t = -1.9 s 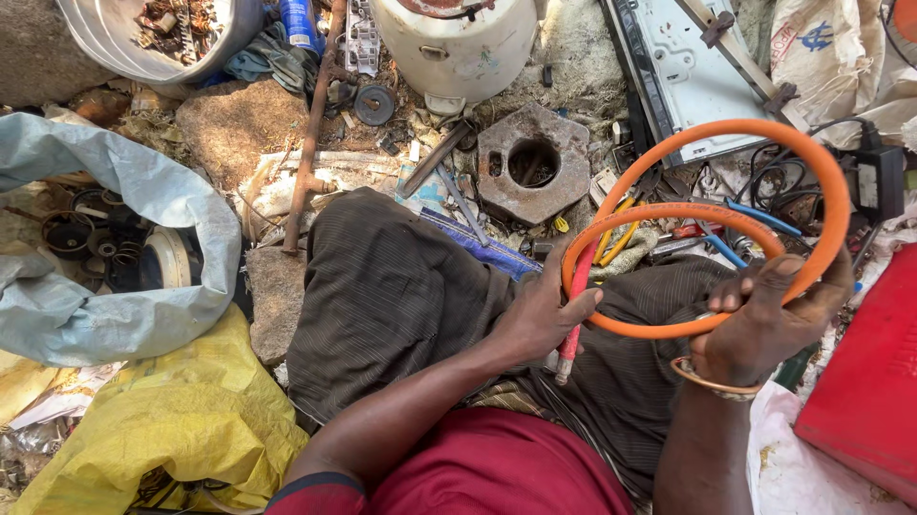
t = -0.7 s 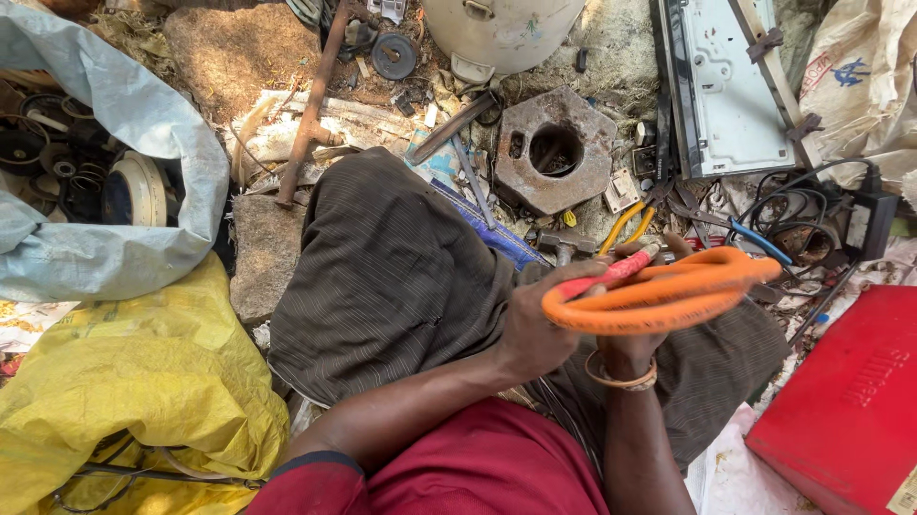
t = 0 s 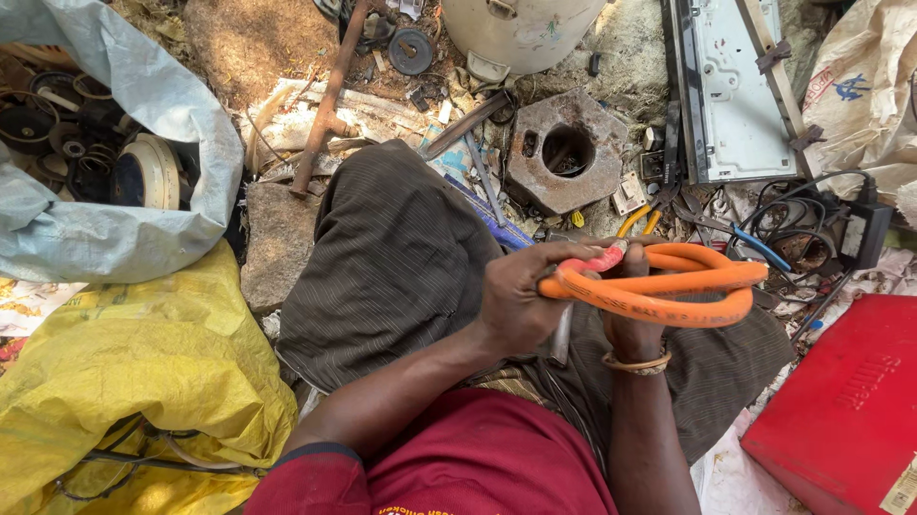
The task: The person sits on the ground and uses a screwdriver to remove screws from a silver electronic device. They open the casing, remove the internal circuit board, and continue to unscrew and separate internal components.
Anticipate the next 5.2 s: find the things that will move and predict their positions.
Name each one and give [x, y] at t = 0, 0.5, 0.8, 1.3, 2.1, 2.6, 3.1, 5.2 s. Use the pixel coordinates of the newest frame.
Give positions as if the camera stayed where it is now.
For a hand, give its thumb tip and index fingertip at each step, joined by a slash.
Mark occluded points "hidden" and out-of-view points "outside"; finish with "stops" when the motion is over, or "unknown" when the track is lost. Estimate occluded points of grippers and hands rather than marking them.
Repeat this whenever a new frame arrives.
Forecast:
orange rubber hose: [656, 283] [568, 190] [566, 211] hidden hidden hidden hidden hidden
silver and black DVD player: [734, 89] [734, 89] [734, 89] [734, 89] [734, 89] [734, 89] [734, 89] [659, 206]
left hand: [590, 274]/[589, 247] [498, 203]/[517, 203] [516, 216]/[519, 232] [535, 198]/[542, 191] [500, 159]/[500, 137] [497, 163]/[502, 151] [501, 156]/[495, 154] [509, 100]/[493, 130]
right hand: [638, 258]/[628, 245] [614, 269]/[589, 252] [613, 273]/[587, 261] unknown

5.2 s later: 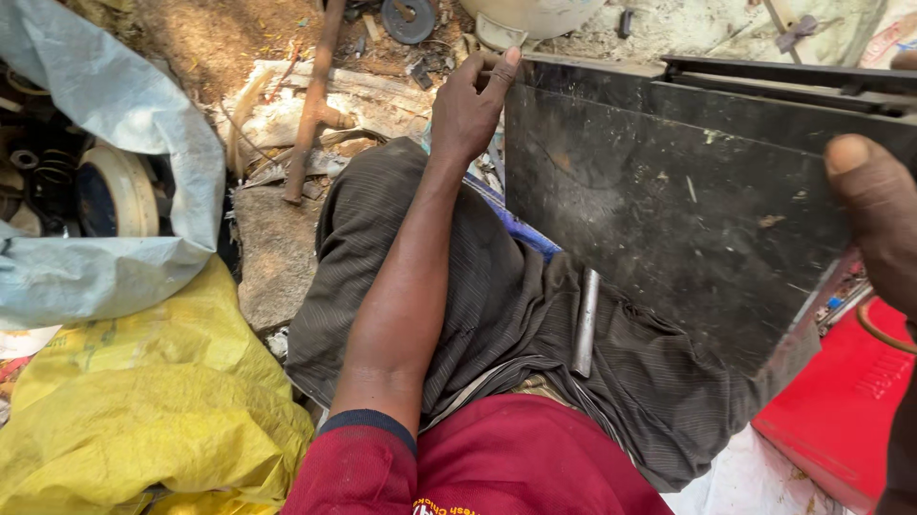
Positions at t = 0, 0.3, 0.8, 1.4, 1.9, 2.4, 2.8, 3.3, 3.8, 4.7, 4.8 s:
silver and black DVD player: [695, 193] [569, 86] [477, 36] outside [636, 1] [623, 26] [639, 47] [631, 15] [615, 65] [643, 29] [657, 21]
long screwdriver with red-orange handle: [743, 229] [743, 229] [743, 229] [743, 229] [743, 229] [743, 229] [743, 229] [751, 234] outside [778, 235] [773, 241]
left hand: [519, 61]/[499, 95] [499, 48]/outside [378, 20]/outside [552, 60]/outside [622, 21]/outside [584, 26]/outside [581, 98]/[594, 17] [570, 73]/outside [723, 54]/outside outside outside
right hand: [830, 175]/[873, 90] [609, 48]/[622, 16] [590, 83]/outside outside [784, 201]/[788, 189] [804, 270]/[807, 260] [703, 239]/[695, 205] [727, 232]/[720, 219] [872, 249]/[871, 277] [687, 273]/[681, 282] [679, 279]/[672, 288]

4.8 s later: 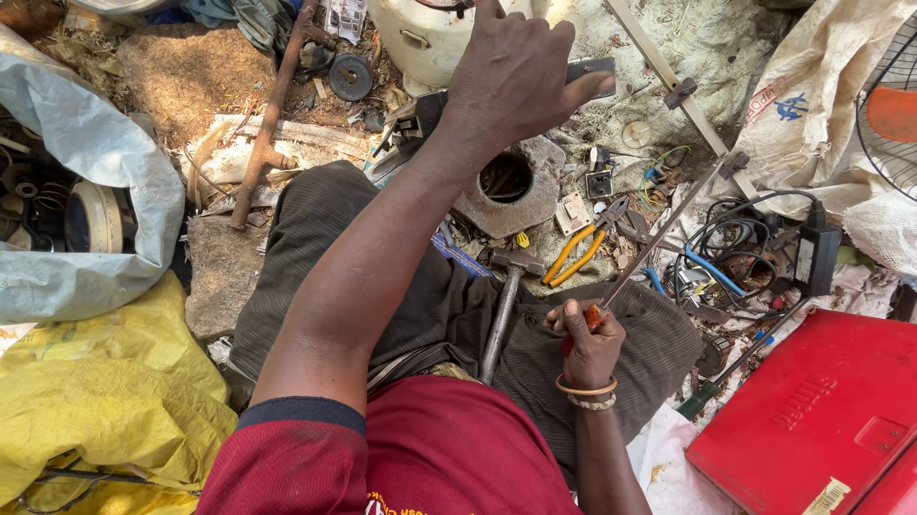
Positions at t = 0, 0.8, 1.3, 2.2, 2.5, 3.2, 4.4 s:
silver and black DVD player: [516, 97] [498, 102] [501, 100] [518, 100] [531, 107] [551, 95] [548, 160]
long screwdriver with red-orange handle: [630, 272] [615, 189] [529, 82] [639, 64] [651, 78] [595, 49] [628, 126]
left hand: [605, 57]/[552, 59] [532, 30]/[548, 1] [530, 11]/outside [454, 179]/[418, 76] [444, 150]/[447, 87] [463, 148]/[437, 74] [493, 166]/[482, 96]
right hand: [572, 306]/[569, 313] [558, 223]/[565, 216] [534, 117]/[564, 84] [604, 100]/[641, 76] [606, 114]/[662, 84] [568, 120]/[601, 69] [620, 181]/[660, 158]

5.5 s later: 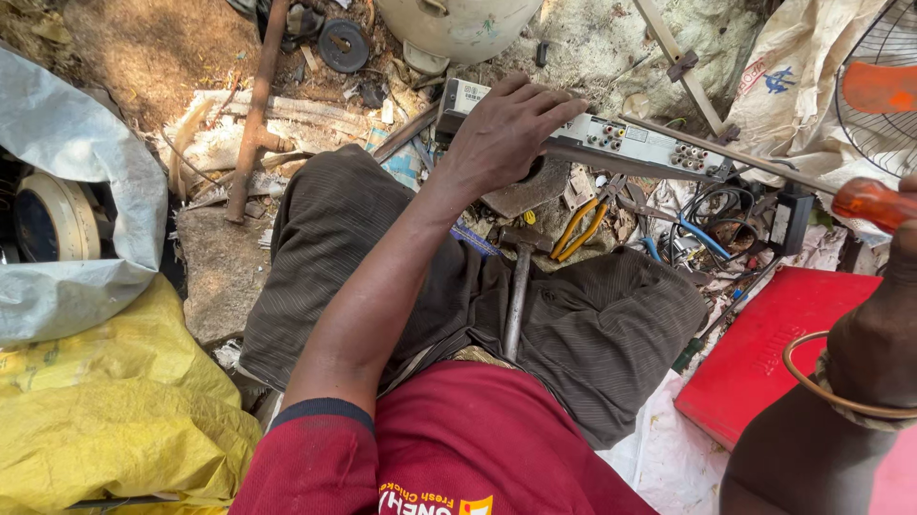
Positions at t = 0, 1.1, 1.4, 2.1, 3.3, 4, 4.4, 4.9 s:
silver and black DVD player: [587, 140] [578, 139] [576, 139] [605, 148] [603, 146] [586, 128] [595, 133] [600, 134]
long screwdriver with red-orange handle: [795, 175] [625, 56] [635, 51] [650, 55] [620, 56] [557, 41] [594, 40] [580, 23]
left hand: [544, 132]/[584, 94] [527, 130]/[522, 106] [526, 128]/[516, 110] [579, 142]/[547, 106] [569, 139]/[554, 97] [538, 129]/[532, 101] [526, 131]/[514, 101] [510, 116]/[510, 97]
right hand: [909, 238]/[886, 211] [737, 44]/[715, 24] [745, 40]/[726, 19] [692, 42]/[684, 22] [605, 25]/outside [523, 32]/[547, 14] [532, 53]/[557, 26] [521, 77]/[537, 37]

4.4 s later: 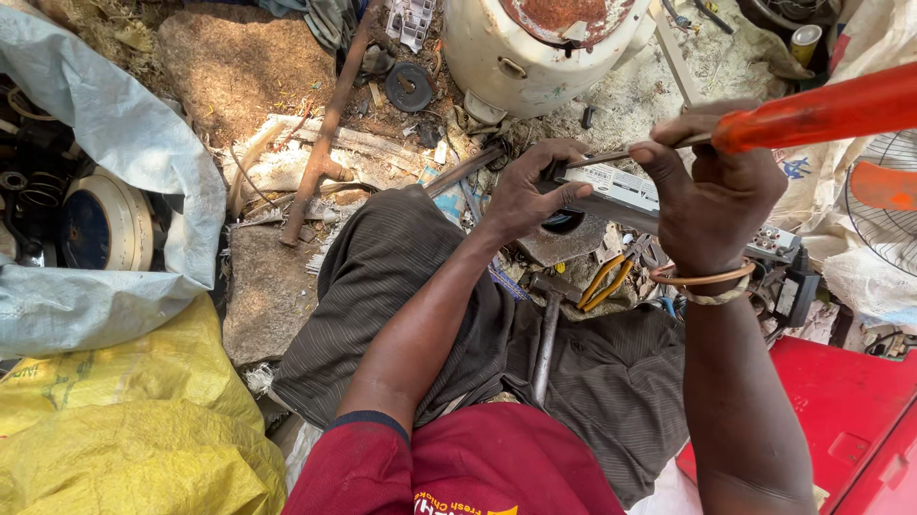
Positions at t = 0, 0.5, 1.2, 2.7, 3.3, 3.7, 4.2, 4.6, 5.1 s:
silver and black DVD player: [652, 205] [655, 205] [655, 200] [653, 196] [647, 204] [523, 165] [531, 181] [535, 175] [534, 172]
long screwdriver with red-orange handle: [702, 139] [692, 123] [718, 198] [715, 182] [820, 248] [821, 303] [862, 320] [847, 236] [859, 237]
left hand: [586, 193]/[576, 164] [571, 177]/[571, 159] [568, 160]/[559, 147] [35, 122]/outside [597, 181]/[644, 162] [546, 211]/[571, 145] [650, 245]/[661, 204] [655, 237]/[688, 217] [655, 233]/[683, 211]
right hand: [638, 140]/[666, 121] [625, 159]/[647, 127] [708, 175]/[706, 171] [698, 173]/[696, 172] [802, 214]/[798, 206] [820, 296]/[899, 290] outside outside outside

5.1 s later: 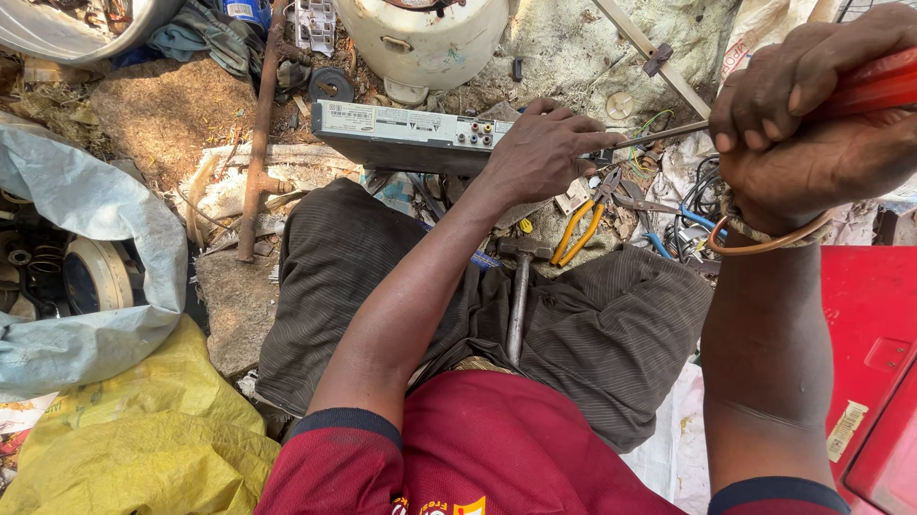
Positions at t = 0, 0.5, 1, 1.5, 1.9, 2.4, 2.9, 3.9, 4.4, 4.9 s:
silver and black DVD player: [458, 140] [460, 143] [463, 135] [462, 138] [462, 136] [461, 137] [462, 143] [463, 148] [448, 88] [437, 80]
long screwdriver with red-orange handle: [724, 122] [720, 123] [716, 81] [723, 89] [748, 87] [745, 101] [653, 152] [656, 179] [634, 193] [618, 171]
left hand: [595, 171]/[618, 140] [599, 181]/[607, 138] [600, 176]/[609, 130] [609, 176]/[616, 130] [609, 173]/[616, 130] [608, 159]/[611, 137] [614, 135]/[601, 134] [576, 199]/[592, 122] [436, 107]/[393, 43] [356, 74]/[387, 44]
right hand: outside/[800, 104] [785, 115]/[767, 103] [678, 81]/[701, 73] [696, 103]/[716, 75] [677, 115]/[712, 82] [677, 119]/[689, 96] [630, 137]/[623, 135] [632, 165]/[634, 149] [614, 186]/[618, 180] [494, 143]/[548, 64]

